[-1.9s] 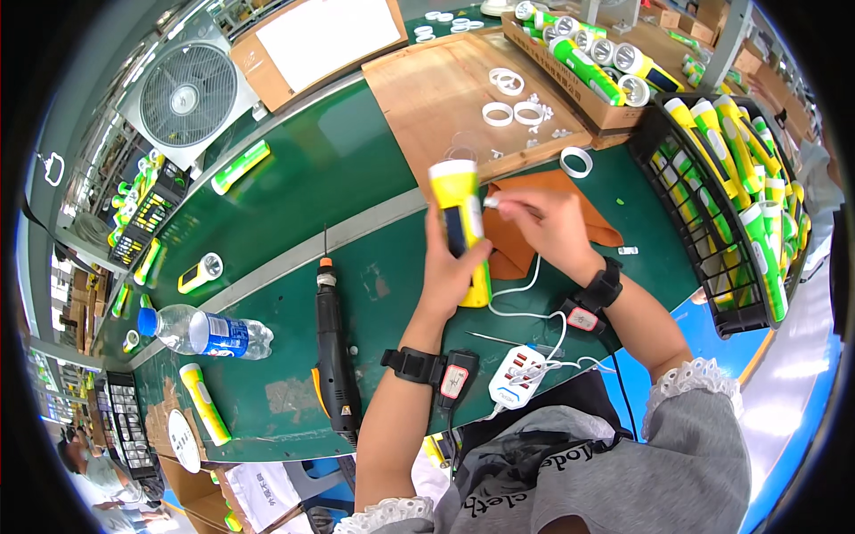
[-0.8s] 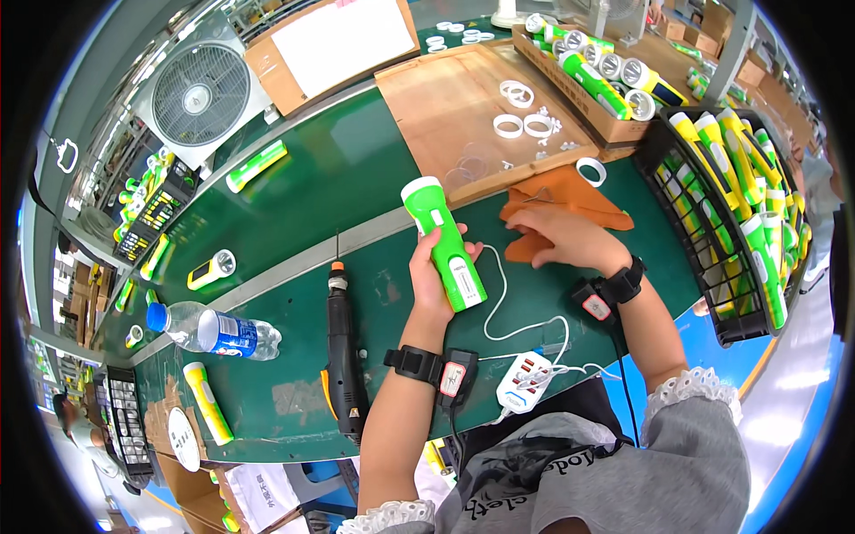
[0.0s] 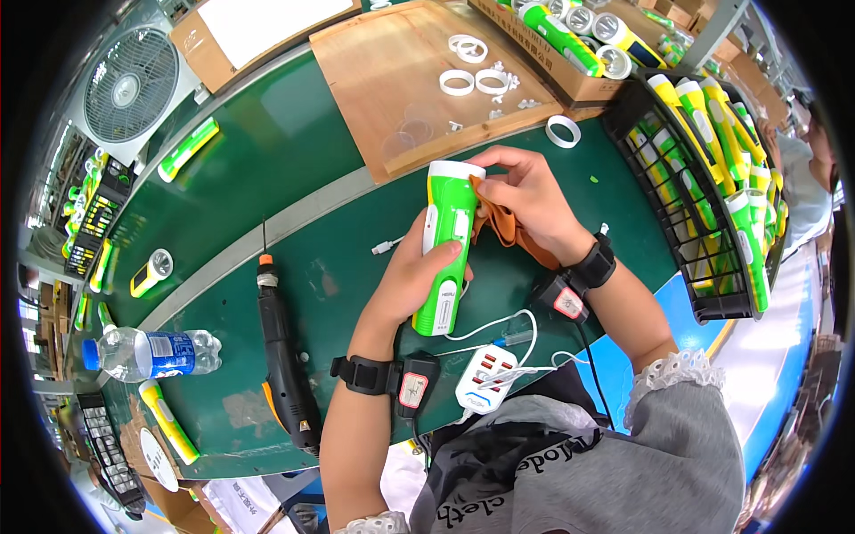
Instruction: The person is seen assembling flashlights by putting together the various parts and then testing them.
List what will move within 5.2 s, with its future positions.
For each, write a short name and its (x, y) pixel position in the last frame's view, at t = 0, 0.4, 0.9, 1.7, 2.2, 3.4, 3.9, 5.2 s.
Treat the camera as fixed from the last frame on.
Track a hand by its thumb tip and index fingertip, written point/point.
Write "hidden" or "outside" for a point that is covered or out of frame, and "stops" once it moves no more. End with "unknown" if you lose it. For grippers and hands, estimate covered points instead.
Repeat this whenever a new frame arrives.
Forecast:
green and yellow flashlight: (446, 247) (436, 244) (395, 225) (395, 218) (392, 191) hidden hidden hidden
green and yellow flashlight: (152, 272) (152, 272) (152, 272) (152, 272) (152, 272) (152, 272) (161, 261) (387, 247)
left hand: (460, 243)/(458, 207) (447, 237)/(451, 206) (365, 201)/(412, 185) (349, 203)/(410, 177) (408, 207)/(389, 167) (420, 199)/(404, 232) (458, 216)/(449, 207) (382, 200)/(394, 195)
right hand: (476, 185)/(465, 170) (488, 188)/(480, 172) (499, 179)/(472, 160) (443, 291)/(405, 249) (444, 246)/(443, 191) (586, 45)/(555, 11) (198, 246)/(177, 232) (430, 301)/(426, 269)

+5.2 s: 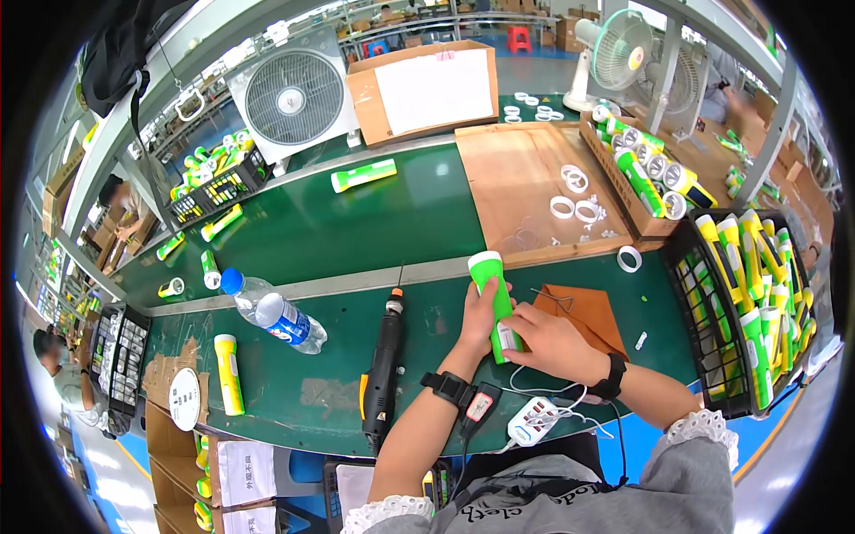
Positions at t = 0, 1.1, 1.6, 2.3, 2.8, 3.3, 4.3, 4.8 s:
green and yellow flashlight: (496, 306) (491, 299) (489, 297) (509, 292) (513, 290) (493, 282) (496, 267) (778, 237)
white USB charging cable: (518, 378) (518, 378) (516, 362) (533, 335) (541, 333) stops
left hand: (493, 278)/(500, 278) (494, 272)/(494, 265) (472, 271)/(490, 269) (524, 302)/(493, 256) (535, 310)/(503, 258) (507, 288)/(485, 256) (505, 280)/(496, 260) (497, 282)/(504, 280)
right hand: (509, 353)/(513, 330) (525, 310)/(536, 282) (523, 300)/(521, 291) (532, 288)/(529, 279) (543, 273)/(548, 274) (552, 268)/(556, 268) (526, 310)/(537, 284) (769, 257)/(787, 244)

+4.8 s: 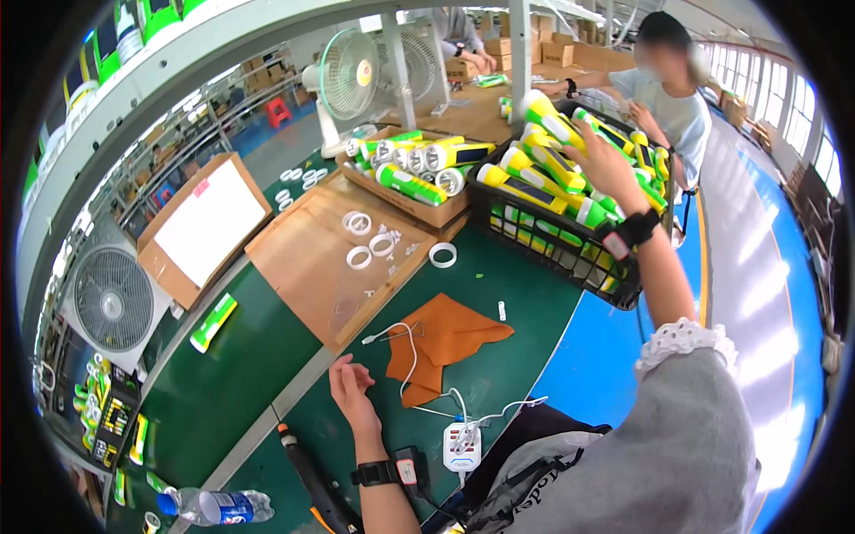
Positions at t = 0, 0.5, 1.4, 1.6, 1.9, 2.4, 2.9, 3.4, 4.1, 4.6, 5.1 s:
green and yellow flashlight: (561, 128) (601, 129) hidden hidden hidden hidden hidden hidden hidden hidden hidden
green and yellow flashlight: (214, 322) (214, 322) (224, 312) (234, 318) (243, 324) (350, 386) (350, 387) (341, 388) (347, 382) (363, 367) (364, 364)
white USB charging cable: (412, 366) (412, 366) (412, 366) (412, 366) (412, 366) (412, 366) (412, 366) (412, 366) (418, 364) (418, 383) (422, 377)
left hand: (344, 364)/(350, 357) (347, 365)/(357, 363) (398, 363)/(396, 365) (392, 359)/(387, 368) (344, 359)/(347, 350) (342, 361)/(346, 354) (343, 361)/(342, 356) (327, 364)/(326, 356) (336, 363)/(337, 354) (378, 365)/(343, 342) (397, 366)/(353, 338)
right hand: (568, 149)/(580, 123) (609, 149)/(601, 137) (248, 306)/(225, 283) (255, 305)/(239, 290) (269, 308)/(264, 297) (400, 408)/(371, 385) (403, 408)/(399, 414) (424, 417)/(359, 389) (383, 324)/(372, 317) (381, 337)/(364, 334) (390, 333)/(378, 330)

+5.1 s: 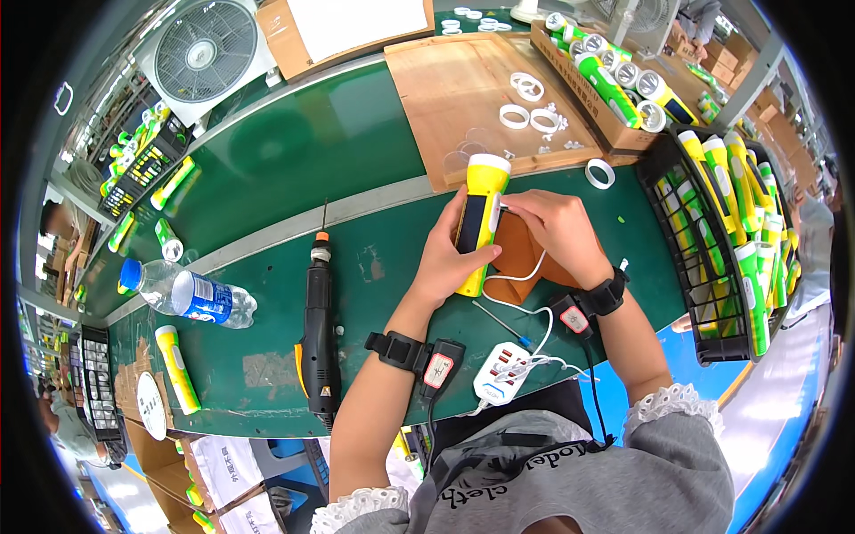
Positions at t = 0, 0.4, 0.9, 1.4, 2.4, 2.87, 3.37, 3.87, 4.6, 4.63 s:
green and yellow flashlight: (478, 224) (476, 220) (471, 220) (450, 211) (437, 221) (439, 214) (472, 230) (473, 230) (494, 221) (489, 220)
thin bent metal tool: hidden hidden hidden hidden (517, 208) (532, 186) (526, 199) (524, 202) hidden hidden
left hand: (500, 249)/(468, 190) (486, 235)/(457, 185) (482, 235)/(455, 189) (435, 204)/(458, 189) (423, 214)/(455, 185) (456, 227)/(425, 177) (492, 246)/(474, 194) (490, 241)/(466, 195) (493, 268)/(481, 192) (494, 268)/(478, 190)
right hand: (517, 211)/(508, 199) (511, 207)/(504, 196) (507, 209)/(505, 192) (483, 252)/(501, 245) (527, 212)/(531, 206) (533, 202)/(533, 188) (521, 212)/(522, 213) (520, 214)/(524, 217) (525, 216)/(516, 219) (523, 213)/(514, 214)

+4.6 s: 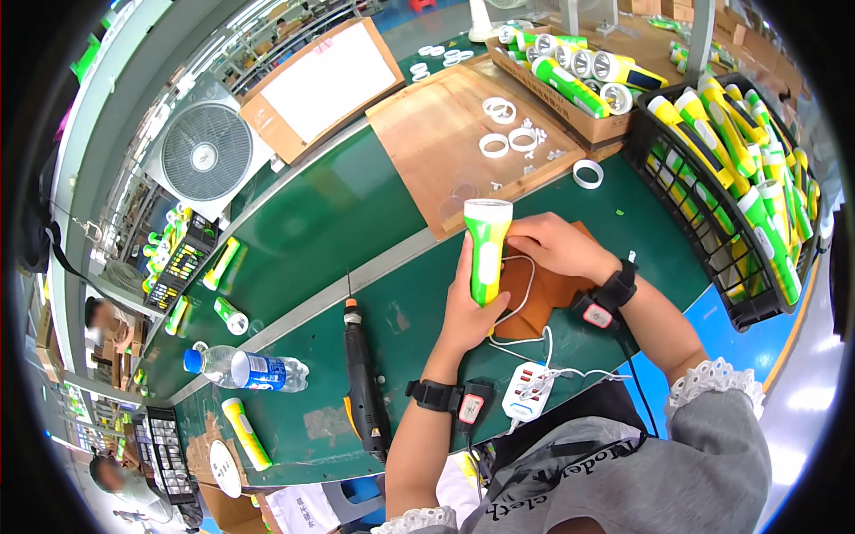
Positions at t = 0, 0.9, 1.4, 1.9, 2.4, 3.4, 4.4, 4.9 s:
green and yellow flashlight: (486, 255) (485, 256) (492, 261) (484, 265) (493, 267) (431, 260) (426, 259) (443, 243)
left hand: (504, 296)/(468, 231) (506, 294)/(466, 235) (512, 299)/(473, 236) (508, 294)/(469, 237) (518, 303)/(476, 236) (413, 271)/(447, 257) (417, 261)/(431, 241) (451, 258)/(433, 235)
right hand: (511, 241)/(505, 244) (511, 238)/(512, 243) (518, 242)/(508, 240) (515, 239)/(519, 238) (516, 241)/(515, 244) (530, 235)/(515, 218) (519, 240)/(501, 218) (494, 289)/(483, 268)

